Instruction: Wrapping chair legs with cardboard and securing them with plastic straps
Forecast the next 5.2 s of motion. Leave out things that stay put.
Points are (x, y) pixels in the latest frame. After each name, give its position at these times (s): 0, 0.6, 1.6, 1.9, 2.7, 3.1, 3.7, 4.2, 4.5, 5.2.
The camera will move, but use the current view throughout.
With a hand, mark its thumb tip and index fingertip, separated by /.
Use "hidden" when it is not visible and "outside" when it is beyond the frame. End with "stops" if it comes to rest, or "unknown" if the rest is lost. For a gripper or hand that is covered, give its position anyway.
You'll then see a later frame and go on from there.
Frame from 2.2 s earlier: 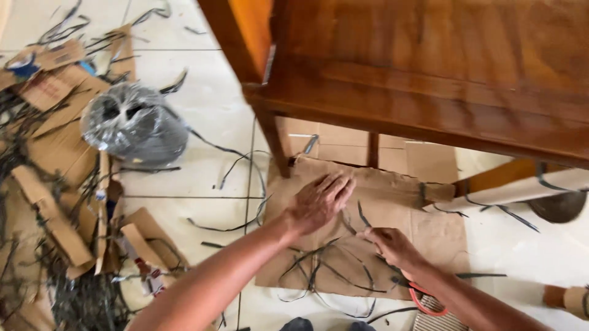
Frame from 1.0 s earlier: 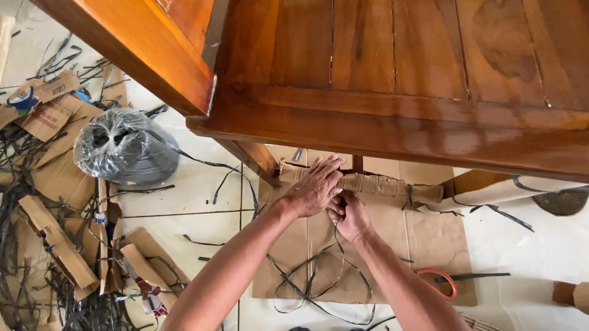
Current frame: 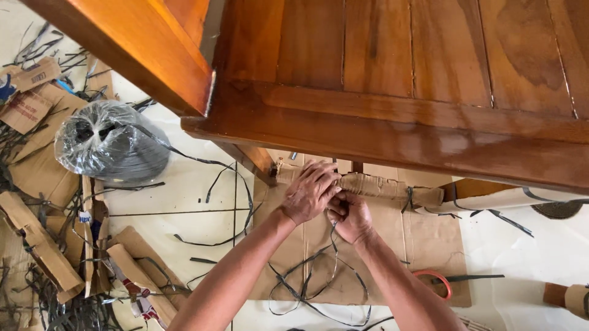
long black plastic strap: (332, 225) (332, 222) (338, 181) (339, 179) (344, 190) (340, 196) (338, 191) (339, 190) (339, 190) (334, 193)
left hand: (341, 187)/(341, 176) (338, 187)/(331, 176) (342, 173)/(337, 173) (339, 171)/(336, 172) (346, 187)/(344, 184) (345, 189)/(347, 189) (339, 195)/(340, 193) (339, 196)/(340, 198) (339, 198)/(343, 198) (332, 207)/(333, 203)
right hand: (339, 195)/(342, 197) (336, 194)/(341, 196) (339, 192)/(341, 204) (343, 186)/(341, 202) (345, 194)/(340, 200) (337, 209)/(333, 199) (334, 227)/(329, 221) (345, 218)/(339, 221) (344, 193)/(346, 188) (350, 183)/(351, 181)

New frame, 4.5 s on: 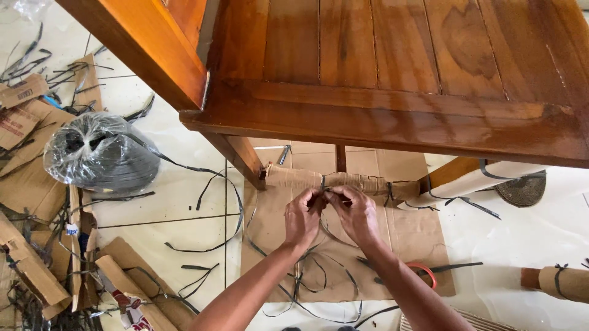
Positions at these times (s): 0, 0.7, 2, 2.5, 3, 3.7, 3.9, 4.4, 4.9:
long black plastic strap: (323, 190) (319, 195) (312, 196) stops
left hand: (324, 198)/(327, 198) (317, 208)/(319, 204) (310, 196)/(310, 195) (310, 184)/(310, 201) (310, 183)/(308, 202) (311, 200)/(311, 206) (309, 202)/(310, 207) stops
right hand: (328, 194)/(330, 190) (333, 185)/(334, 182) (332, 157)/(328, 143) (317, 172)/(321, 174) (314, 219)/(314, 201) (315, 228)/(310, 216) (316, 223)/(309, 220) (321, 204)/(317, 203) (310, 200)/(311, 195)

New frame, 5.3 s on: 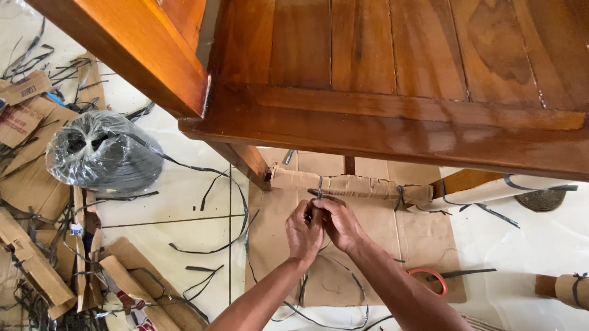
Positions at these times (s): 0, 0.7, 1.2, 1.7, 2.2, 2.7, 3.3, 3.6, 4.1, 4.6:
long black plastic strap: (318, 196) (322, 198) (323, 195) (321, 191) (328, 189) (325, 189) stops
left hand: (317, 206)/(319, 216) (318, 205)/(320, 212) (316, 205)/(320, 204) (315, 206)/(319, 208) (319, 197)/(329, 203) (318, 197)/(325, 202) (306, 177)/(314, 187) (317, 172)/(323, 176) (314, 159)/(320, 165) (310, 156)/(308, 155)
right hand: (315, 203)/(314, 199) (328, 195)/(326, 202) (336, 176)/(333, 180) (337, 154)/(335, 159) (333, 167)/(330, 172) (337, 148)/(335, 176) (333, 191)/(336, 188) (338, 191)/(338, 189) (335, 206)/(329, 194) (334, 205)/(330, 195)

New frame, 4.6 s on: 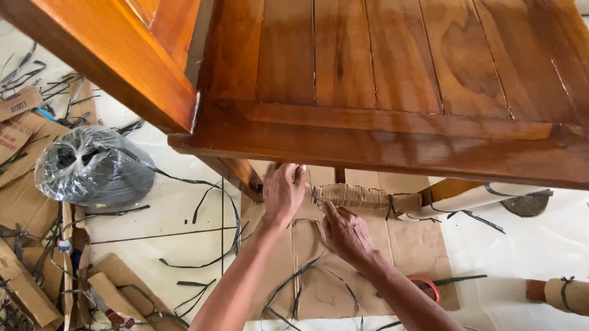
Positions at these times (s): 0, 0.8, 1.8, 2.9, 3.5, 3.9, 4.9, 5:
left hand: (303, 168)/(300, 167) (317, 189)/(314, 190) (315, 192)/(315, 189) (316, 194)/(315, 191) (315, 193)/(315, 189) (310, 200)/(312, 193) (306, 191)/(302, 193) (305, 191)/(301, 192)
right hand: (327, 217)/(323, 207) (319, 211)/(319, 204) (318, 207)/(315, 205) (322, 193)/(322, 188) (317, 197)/(316, 196) (316, 199)/(314, 197) (332, 221)/(329, 212) (333, 224)/(327, 215)

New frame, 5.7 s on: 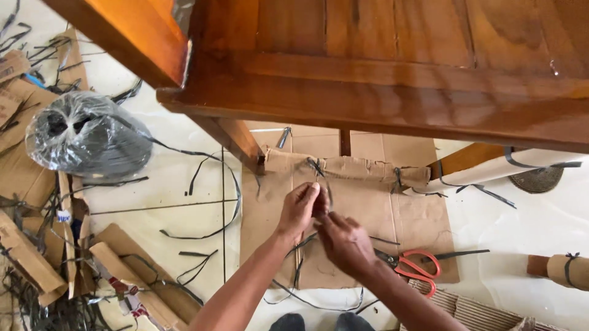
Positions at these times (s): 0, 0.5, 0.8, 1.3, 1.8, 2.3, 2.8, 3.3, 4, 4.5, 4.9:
red-handled scissors: (408, 267) (402, 264) (404, 268) (395, 256) (362, 233) (347, 225) (345, 219) (353, 229) (349, 246) (345, 243) (345, 243)
long black plastic strap: (325, 196) (307, 190) (305, 188) (309, 202) (319, 201) (315, 195) (313, 198) (310, 198) (322, 191) (297, 180) (287, 164)
left hand: (318, 189)/(324, 196) (304, 195)/(307, 201) (302, 194)/(304, 198) (300, 187)/(293, 180) (319, 190)/(317, 186) (313, 195)/(315, 192) (312, 199)/(314, 197) (306, 197)/(309, 193) (319, 199)/(319, 194) (284, 161)/(280, 166) (286, 156)/(288, 157)
right hand: (319, 224)/(317, 213) (389, 255)/(390, 240) (410, 284)/(409, 256) (399, 277)/(404, 245) (364, 244)/(356, 223) (349, 234)/(340, 215) (343, 226)/(338, 215) (354, 235)/(346, 224) (335, 215)/(330, 208) (313, 160)/(311, 156) (288, 158)/(286, 156)

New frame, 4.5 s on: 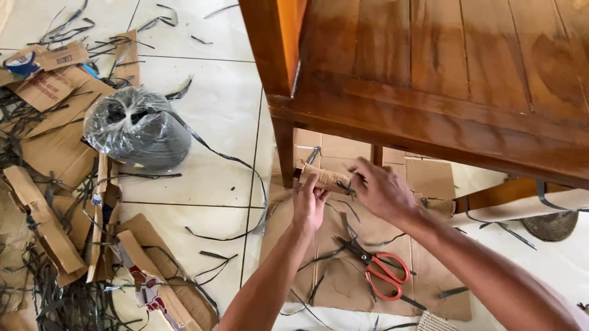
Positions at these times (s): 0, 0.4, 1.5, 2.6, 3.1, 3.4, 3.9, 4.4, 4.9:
long black plastic strap: (329, 196) (321, 179) (314, 187) (312, 193) (315, 189) (312, 181) stops
left hand: (317, 176)/(309, 181) (319, 172)/(320, 173) (321, 190)/(313, 186) (307, 204)/(308, 205) (311, 192)/(313, 195) (306, 182)/(311, 183) (309, 177)/(313, 191) (311, 177)/(317, 183) (310, 176)/(312, 177)
right hand: (353, 178)/(353, 174) (326, 172)/(324, 171) (321, 180)/(321, 173) (334, 171)/(338, 178) (329, 176)/(324, 177) (316, 185)/(315, 184) (321, 183)/(319, 188) (317, 184)/(322, 194) (323, 183)/(323, 181)

